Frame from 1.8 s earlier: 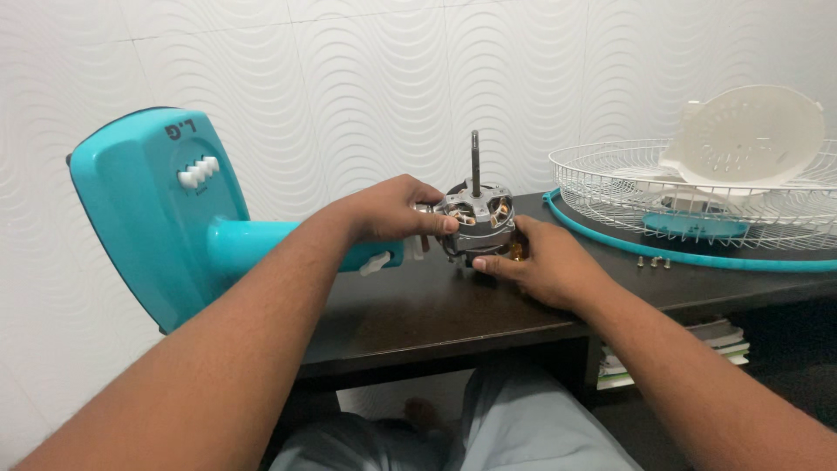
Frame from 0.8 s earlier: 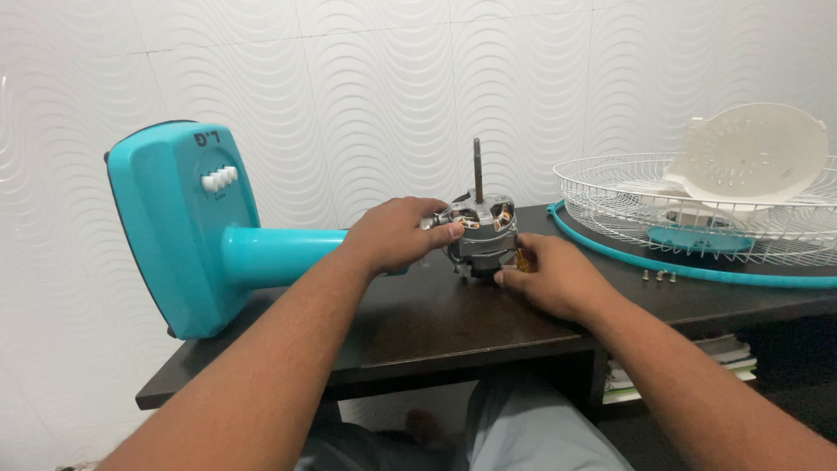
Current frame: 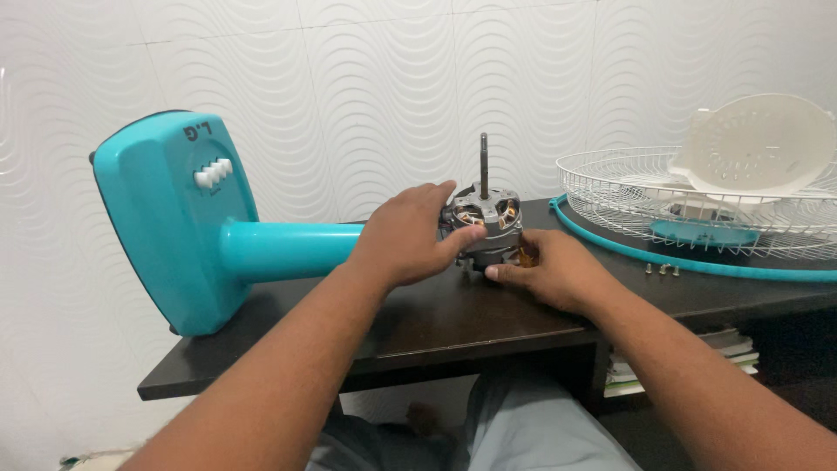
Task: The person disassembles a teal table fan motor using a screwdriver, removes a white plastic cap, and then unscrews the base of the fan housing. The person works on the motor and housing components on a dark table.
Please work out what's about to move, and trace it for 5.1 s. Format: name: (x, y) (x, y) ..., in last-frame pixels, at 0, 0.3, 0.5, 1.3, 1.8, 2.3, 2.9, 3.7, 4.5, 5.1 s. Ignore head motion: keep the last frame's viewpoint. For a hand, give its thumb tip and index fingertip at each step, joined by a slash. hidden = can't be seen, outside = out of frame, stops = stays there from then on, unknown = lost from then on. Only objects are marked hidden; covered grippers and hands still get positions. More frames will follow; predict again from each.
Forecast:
teal table fan with exposed motor: (288, 251) (291, 248) (293, 246) (301, 239) (317, 228) (335, 214) (344, 222) (358, 216) (404, 205) (403, 204)
yellow-handled screwdriver: (527, 255) (527, 254) (526, 254) (525, 254) (525, 272) (525, 292) (514, 307) (492, 303) (492, 249) (481, 257)
left hand: (487, 228)/(453, 178) (496, 225)/(456, 194) (492, 212)/(454, 214) (483, 197)/(440, 218) (478, 191)/(441, 207) (488, 205)/(447, 210) (461, 210)/(455, 211) (471, 229)/(450, 219) (457, 279)/(443, 228) (448, 283)/(448, 225)
right hand: (493, 276)/(518, 266) (492, 269)/(509, 259) (499, 270)/(515, 261) (500, 265)/(509, 256) (495, 259)/(508, 253) (487, 269)/(512, 277) (479, 275)/(513, 293) (485, 290)/(500, 297) (501, 253)/(503, 261) (488, 262)/(463, 232)

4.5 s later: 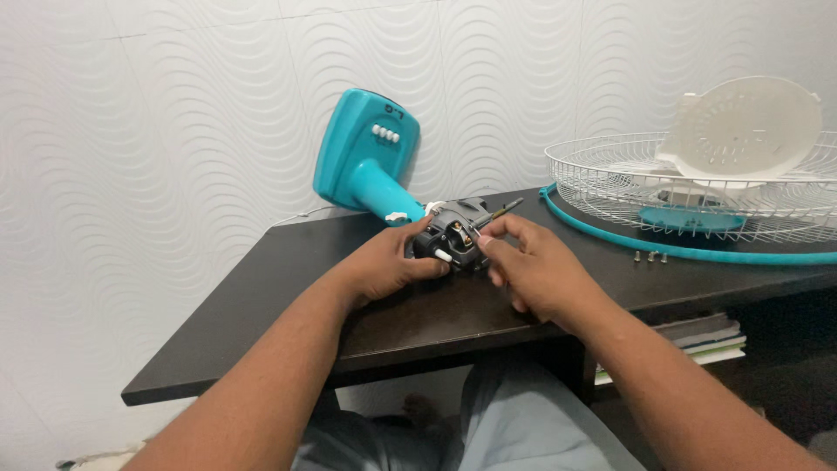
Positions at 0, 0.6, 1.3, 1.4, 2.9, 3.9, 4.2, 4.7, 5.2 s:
yellow-handled screwdriver: (479, 241) (466, 250) (492, 263) (482, 258) (470, 261) stops
left hand: (444, 272)/(430, 221) (435, 277)/(434, 218) (435, 276)/(437, 229) (436, 276)/(443, 234) (438, 275)/(432, 226) (437, 277)/(438, 230) (436, 279)/(423, 199) (437, 280)/(436, 203) (432, 281)/(436, 207)
right hand: (487, 245)/(490, 252) (474, 254)/(448, 225) (475, 256)/(480, 255) (476, 253)/(477, 268) (477, 251)/(470, 271) (472, 249)/(471, 272) (476, 253)/(470, 273) (475, 249)/(469, 270) (456, 253)/(464, 250)

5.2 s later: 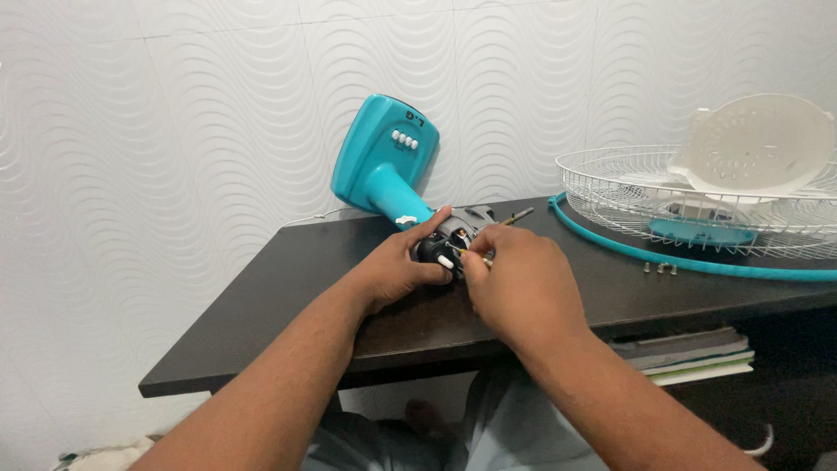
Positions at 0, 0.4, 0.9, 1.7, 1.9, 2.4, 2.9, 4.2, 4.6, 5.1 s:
yellow-handled screwdriver: (481, 260) (469, 254) (483, 260) (508, 265) (507, 258) (508, 259) (506, 254) (487, 256) (498, 260) (499, 256)
left hand: (443, 283)/(449, 211) (446, 283)/(450, 209) (433, 258)/(456, 208) (440, 257)/(455, 240) (438, 253)/(455, 237) (438, 253)/(455, 237) (440, 252)/(457, 237) (438, 254)/(455, 237) (439, 254)/(456, 237) (440, 251)/(441, 218)
right hand: (469, 256)/(476, 254) (485, 239)/(502, 244) (456, 247)/(478, 246) (495, 249)/(492, 256) (494, 243)/(488, 251) (499, 246)/(492, 252) (484, 247)/(488, 226) (477, 255)/(477, 241) (478, 251)/(497, 255) (488, 249)/(496, 247)

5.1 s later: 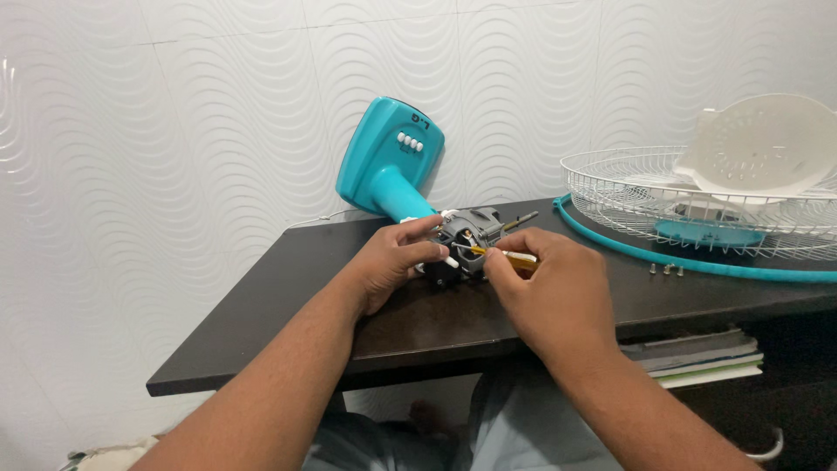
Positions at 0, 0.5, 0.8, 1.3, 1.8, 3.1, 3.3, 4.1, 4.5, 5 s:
yellow-handled screwdriver: (504, 258) (507, 259) (506, 258) (507, 259) (507, 260) (494, 258) (495, 260) (497, 262) (479, 236) (468, 237)
left hand: (444, 253)/(445, 220) (444, 254)/(441, 225) (445, 254)/(443, 224) (445, 253)/(445, 224) (444, 253)/(443, 222) (444, 255)/(444, 224) (444, 255)/(446, 224) (448, 251)/(444, 225) (440, 240)/(447, 225) (435, 236)/(447, 221)
right hand: (492, 251)/(500, 249) (495, 248)/(500, 263) (490, 246)/(499, 260) (501, 246)/(502, 266) (497, 246)/(500, 265) (470, 257)/(477, 242) (485, 256)/(500, 265) (493, 266)/(499, 254) (462, 240)/(481, 253) (455, 244)/(469, 246)

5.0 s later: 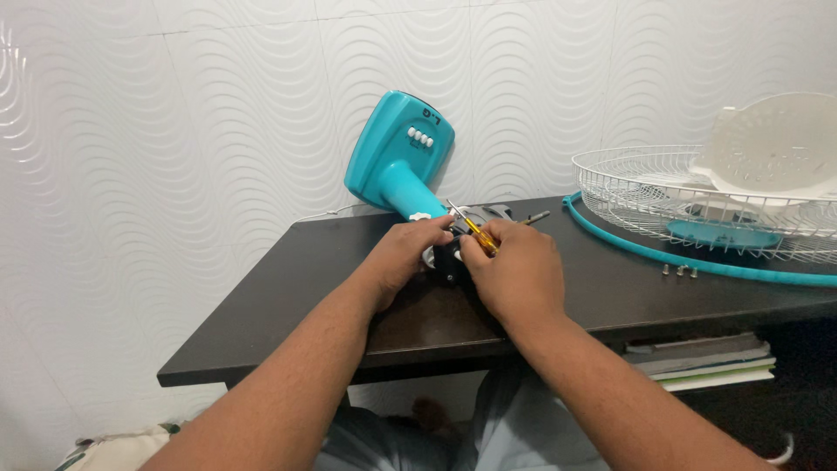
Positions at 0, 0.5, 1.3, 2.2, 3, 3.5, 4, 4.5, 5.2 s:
teal table fan with exposed motor: (412, 196) (411, 196) (412, 196) (417, 196) (416, 196) (417, 194) (434, 197) (366, 152) (387, 176)
yellow-handled screwdriver: (479, 234) (479, 236) (478, 236) (735, 259) (685, 259) (668, 258) (522, 269) (506, 251) (465, 267)
small metal screw: hidden hidden hidden (698, 263) hidden hidden (663, 271) stops
left hand: (445, 232)/(457, 217) (435, 224)/(455, 215) (431, 220)/(458, 225) (441, 230)/(454, 220) (441, 230)/(454, 220) (442, 231)/(457, 219) (483, 245)/(484, 229) (438, 184)/(433, 205) (401, 244)/(412, 223)
right hand: (466, 241)/(480, 243) (463, 237)/(477, 236) (467, 241)/(480, 234) (716, 269)/(729, 272) (683, 282)/(700, 272) (653, 266)/(673, 256) (512, 268)/(513, 266) (484, 252)/(482, 244) (465, 274)/(468, 271)

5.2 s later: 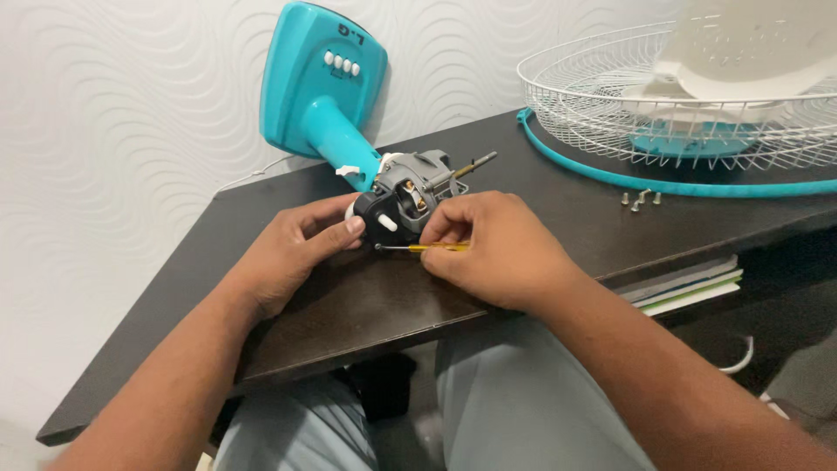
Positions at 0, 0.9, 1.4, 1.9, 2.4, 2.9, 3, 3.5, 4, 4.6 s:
teal table fan with exposed motor: (344, 144) (383, 165) stops
yellow-handled screwdriver: (434, 247) (469, 266) (467, 265) (467, 266) (466, 268) (467, 268) (467, 268) (467, 266) (449, 270) (444, 264)
left hand: (363, 223)/(377, 198) (418, 215)/(425, 215) (418, 217)/(426, 216) stops
right hand: (434, 256)/(437, 251) (452, 268)/(457, 260) (452, 267)/(459, 259) (452, 269)/(457, 261) (457, 272)/(456, 258) (457, 273)/(458, 259) (456, 271)/(457, 258) (455, 264)/(459, 259) (443, 270)/(448, 264) (460, 247)/(470, 259)

